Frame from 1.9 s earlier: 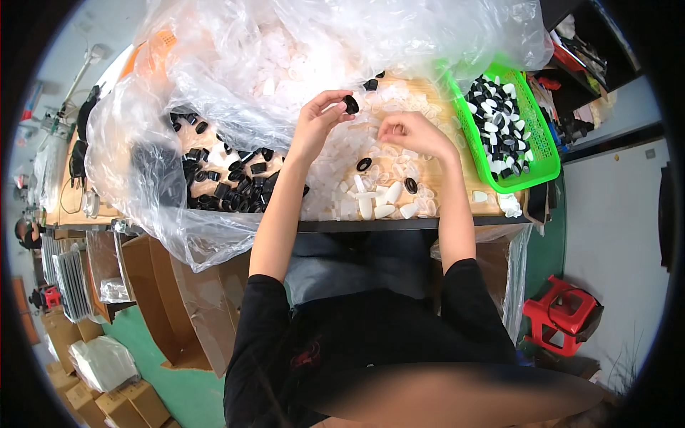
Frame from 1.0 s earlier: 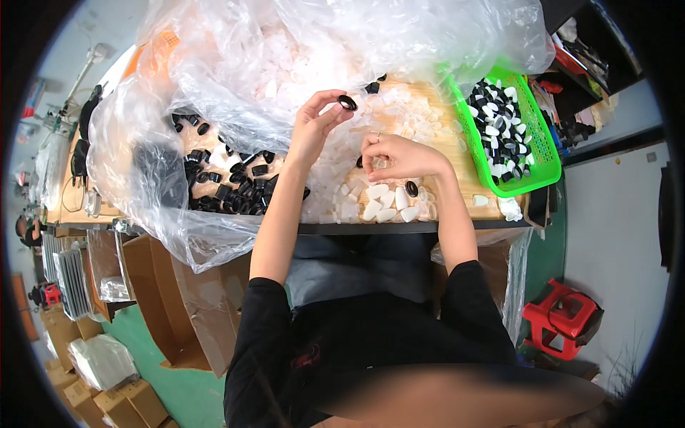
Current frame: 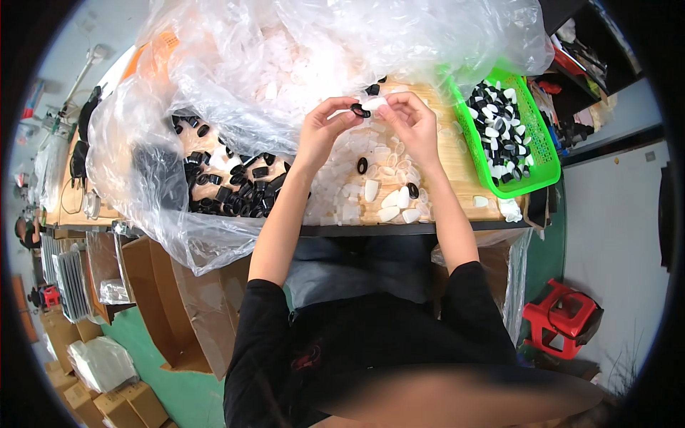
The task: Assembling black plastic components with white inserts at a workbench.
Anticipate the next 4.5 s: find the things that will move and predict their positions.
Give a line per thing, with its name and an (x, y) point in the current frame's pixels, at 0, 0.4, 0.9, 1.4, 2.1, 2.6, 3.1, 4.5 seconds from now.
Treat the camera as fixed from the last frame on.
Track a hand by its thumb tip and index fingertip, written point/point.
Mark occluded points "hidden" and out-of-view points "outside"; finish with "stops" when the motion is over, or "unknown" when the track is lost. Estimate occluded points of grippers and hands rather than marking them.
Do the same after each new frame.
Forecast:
white plastic insert: (374, 104) (369, 108) (371, 111) (372, 109) (360, 110) (354, 115) (353, 116) (365, 116)
left hand: (351, 115)/(354, 102) (355, 117)/(359, 104) (356, 116)/(358, 100) (358, 115)/(360, 113) (352, 111)/(355, 113) (359, 116)/(361, 120) (359, 117)/(359, 105) (367, 126)/(362, 110)
right hand: (376, 113)/(379, 111) (373, 113)/(379, 110) (363, 120)/(374, 110) (367, 119)/(373, 107) (376, 112)/(373, 105) (372, 115)/(369, 109) (383, 105)/(376, 107) (373, 115)/(373, 101)

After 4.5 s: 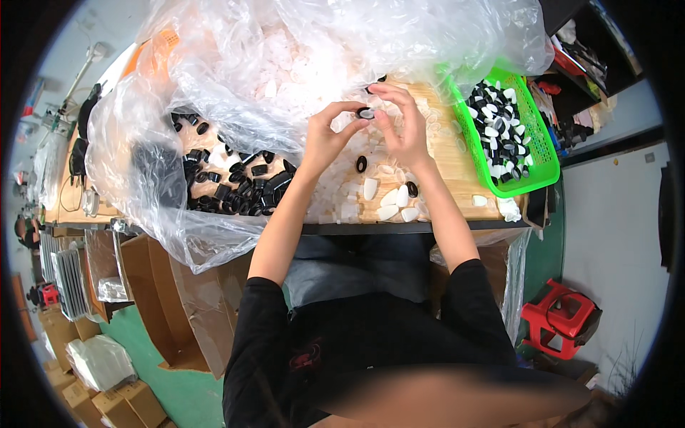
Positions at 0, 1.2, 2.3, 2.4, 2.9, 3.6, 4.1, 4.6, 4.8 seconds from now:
black oval plastic collar: hidden hidden hidden hidden hidden (339, 99) (351, 106) stops
white plastic insert: hidden hidden hidden hidden hidden (390, 198) (390, 198) (392, 204) (392, 180)
left hand: (366, 125)/(362, 108) (354, 119)/(351, 103) (358, 115)/(356, 111) (347, 117)/(343, 113) (272, 153)/(266, 154) (340, 101)/(344, 88) (348, 110)/(353, 97) stops
right hand: (373, 113)/(373, 100) (395, 137)/(393, 134) (364, 115)/(364, 108) (380, 102)/(384, 93) (435, 96)/(436, 91) (381, 157)/(379, 152) (373, 166)/(372, 159) (403, 204)/(390, 192) (393, 186)/(379, 176)

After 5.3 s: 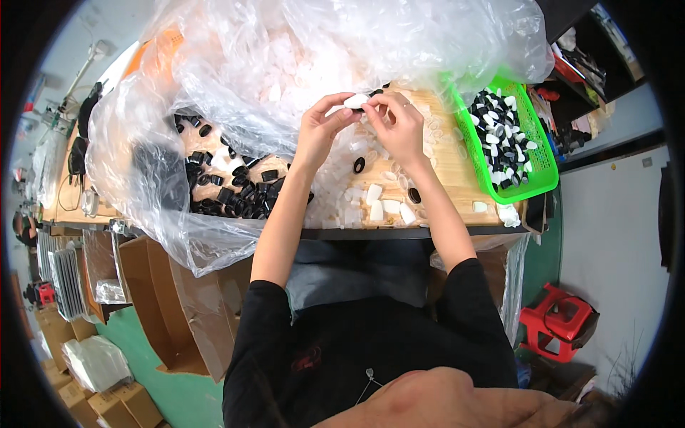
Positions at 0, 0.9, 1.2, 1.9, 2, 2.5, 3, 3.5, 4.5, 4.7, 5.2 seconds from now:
white plastic insert: (356, 102) (362, 106) (359, 106) (370, 101) (368, 100) (354, 108) (357, 109) (354, 110) (357, 114) (359, 117) hidden
left hand: (349, 111)/(352, 96) (348, 114)/(355, 98) (348, 113)/(353, 97) (353, 110)/(354, 108) (351, 109)/(351, 109) (346, 107)/(350, 108) (355, 113)/(355, 115) (359, 114)/(361, 109) (362, 122)/(355, 107) (363, 124)/(358, 110) (364, 124)/(359, 110)
right hand: (367, 105)/(371, 102) (369, 114)/(372, 111) (365, 116)/(369, 111) (366, 113)/(373, 103) (367, 110)/(372, 102) (372, 109)/(369, 102) (371, 108)/(368, 104) (370, 112)/(367, 107) (380, 112)/(380, 105) (371, 118)/(371, 114) (371, 116)/(370, 113)

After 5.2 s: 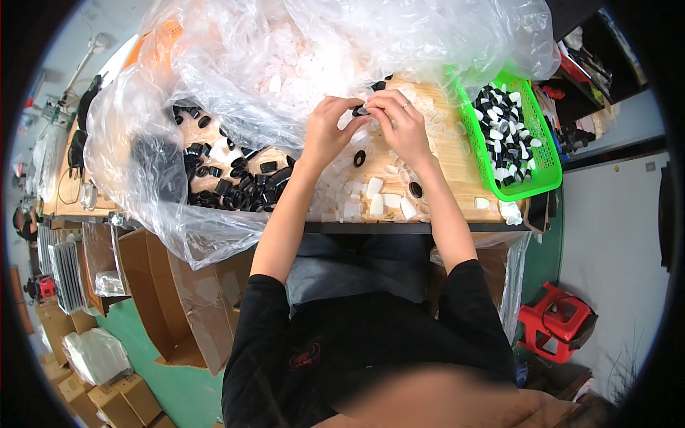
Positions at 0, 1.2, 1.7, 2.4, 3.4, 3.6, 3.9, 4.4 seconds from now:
black oval plastic collar: (361, 110) (346, 99) (348, 98) (343, 100) (364, 107) (364, 111) (359, 113) (513, 106)
left hand: (365, 117)/(361, 103) (349, 108)/(344, 94) (351, 108)/(349, 94) (335, 100)/(342, 94) (356, 106)/(363, 101) (359, 108)/(365, 99) (357, 109)/(363, 103) (280, 148)/(280, 146)
right hand: (373, 109)/(372, 105) (376, 151)/(365, 150) (390, 150)/(389, 134) (394, 145)/(388, 139) (366, 110)/(368, 105) (367, 110)/(366, 103) (362, 111)/(359, 107) (506, 96)/(513, 91)

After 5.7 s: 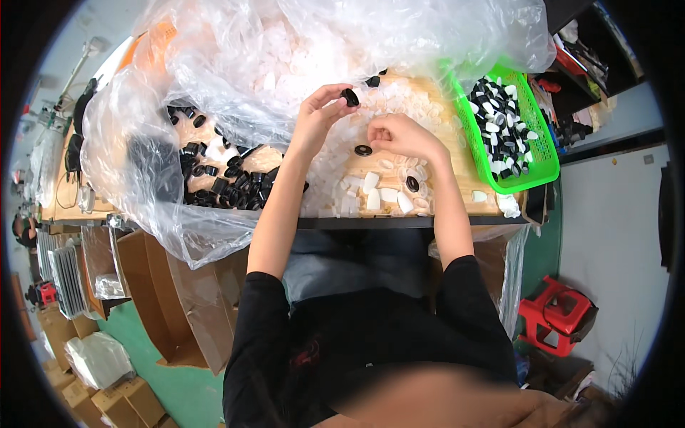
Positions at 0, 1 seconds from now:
left hand: (343, 101)/(349, 88) (352, 109)/(363, 98)
right hand: (374, 150)/(374, 144) (369, 110)/(369, 103)

